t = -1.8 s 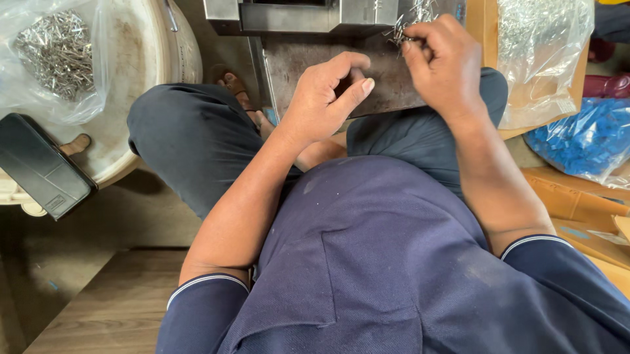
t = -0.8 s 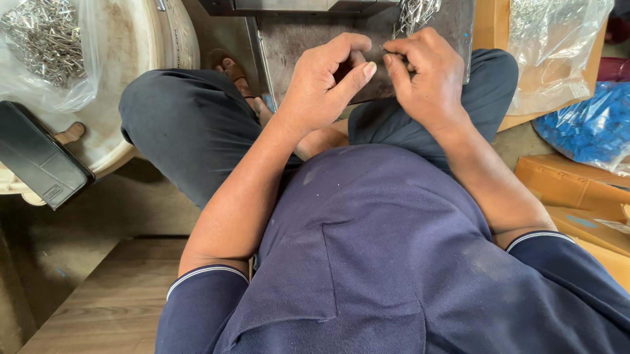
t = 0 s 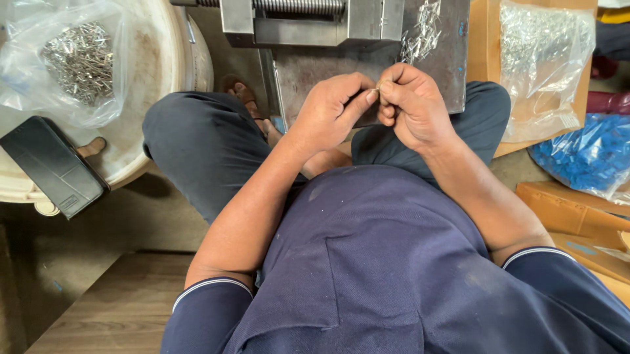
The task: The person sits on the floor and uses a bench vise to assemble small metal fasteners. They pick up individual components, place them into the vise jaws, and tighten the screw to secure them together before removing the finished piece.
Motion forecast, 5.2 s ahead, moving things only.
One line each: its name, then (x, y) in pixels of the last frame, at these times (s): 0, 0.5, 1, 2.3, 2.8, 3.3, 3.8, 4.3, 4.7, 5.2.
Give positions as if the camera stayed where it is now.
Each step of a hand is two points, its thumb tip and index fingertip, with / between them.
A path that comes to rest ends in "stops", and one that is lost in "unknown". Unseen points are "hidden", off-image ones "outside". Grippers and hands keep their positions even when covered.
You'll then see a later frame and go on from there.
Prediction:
small metal pin: (377, 89) (388, 66) (393, 19) hidden hidden hidden hidden hidden hidden hidden
small metal pin: hidden hidden hidden (393, 77) (386, 83) (381, 84) (377, 86) (395, 28) hidden hidden
right hand: (389, 85)/(388, 87) (398, 63)/(402, 58) (410, 19)/(410, 20) (403, 82)/(402, 76) (393, 76)/(397, 75) (388, 79)/(395, 80) (387, 86)/(387, 82) (411, 30)/(413, 30) (418, 33)/(416, 28) (395, 90)/(399, 85)

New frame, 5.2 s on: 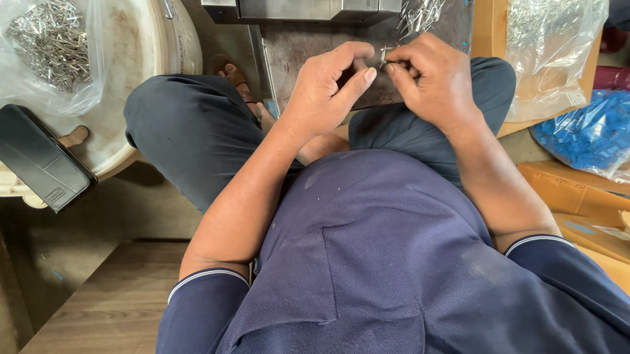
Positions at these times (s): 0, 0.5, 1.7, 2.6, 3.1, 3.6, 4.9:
small metal pin: (388, 61) (390, 55) outside hidden hidden hidden hidden
small metal pin: hidden hidden hidden (397, 59) (392, 68) (373, 70) outside
left hand: (372, 74)/(371, 57) (373, 75)/(371, 53) (376, 76)/(373, 60) (373, 77)/(369, 60) (375, 79)/(375, 60) (370, 74)/(361, 82) (379, 82)/(376, 64)
right hand: (391, 67)/(395, 62) (393, 58)/(397, 57) outside/(410, 1) (406, 62)/(410, 57) (403, 64)/(402, 67) (379, 74)/(384, 66) (418, 10)/outside

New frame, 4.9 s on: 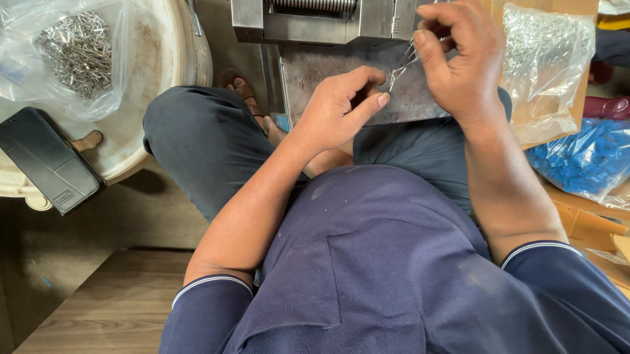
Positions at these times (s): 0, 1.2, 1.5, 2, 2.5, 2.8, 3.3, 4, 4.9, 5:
small metal pin: hidden (388, 78) (392, 72) (379, 88) (407, 22) (400, 20) (399, 20) hidden hidden hidden
left hand: (386, 98)/(383, 82) (382, 95)/(380, 82) (382, 95)/(380, 76) (373, 90)/(367, 99) (383, 91)/(380, 78) (384, 94)/(380, 80) (385, 95)/(382, 81) (363, 77)/(367, 57) (380, 94)/(379, 94) (378, 93)/(373, 100)
right hand: (425, 36)/(425, 23) (396, 71)/(401, 72) (400, 68)/(402, 72) (388, 89)/(388, 82) (423, 27)/(427, 28) (415, 20)/(416, 20) (411, 20)/(413, 21) (398, 88)/(399, 85) (396, 88)/(396, 91) (393, 89)/(393, 85)

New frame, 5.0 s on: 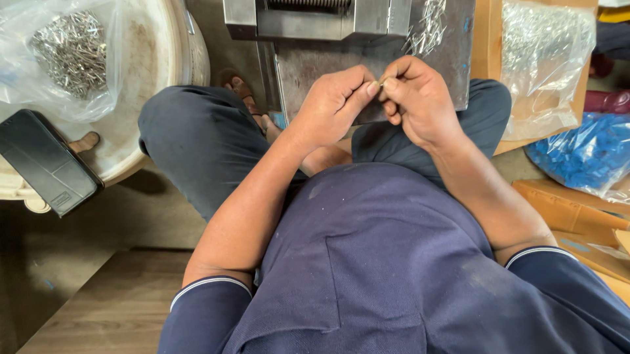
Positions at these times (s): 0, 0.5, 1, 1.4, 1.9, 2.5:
small metal pin: (380, 83) (407, 23) (397, 12) hidden hidden hidden
small metal pin: hidden (399, 74) (399, 74) (399, 74) (392, 79) (386, 81)
left hand: (375, 86)/(370, 93) (381, 84)/(378, 79) (383, 88)/(379, 77) (385, 88)/(380, 75) (377, 86)/(374, 73) (386, 94)/(381, 89)
right hand: (390, 82)/(390, 78) (419, 26)/(423, 25) (411, 15)/(410, 14) (434, 27)/(435, 21) (405, 80)/(407, 73) (392, 74)/(398, 76)

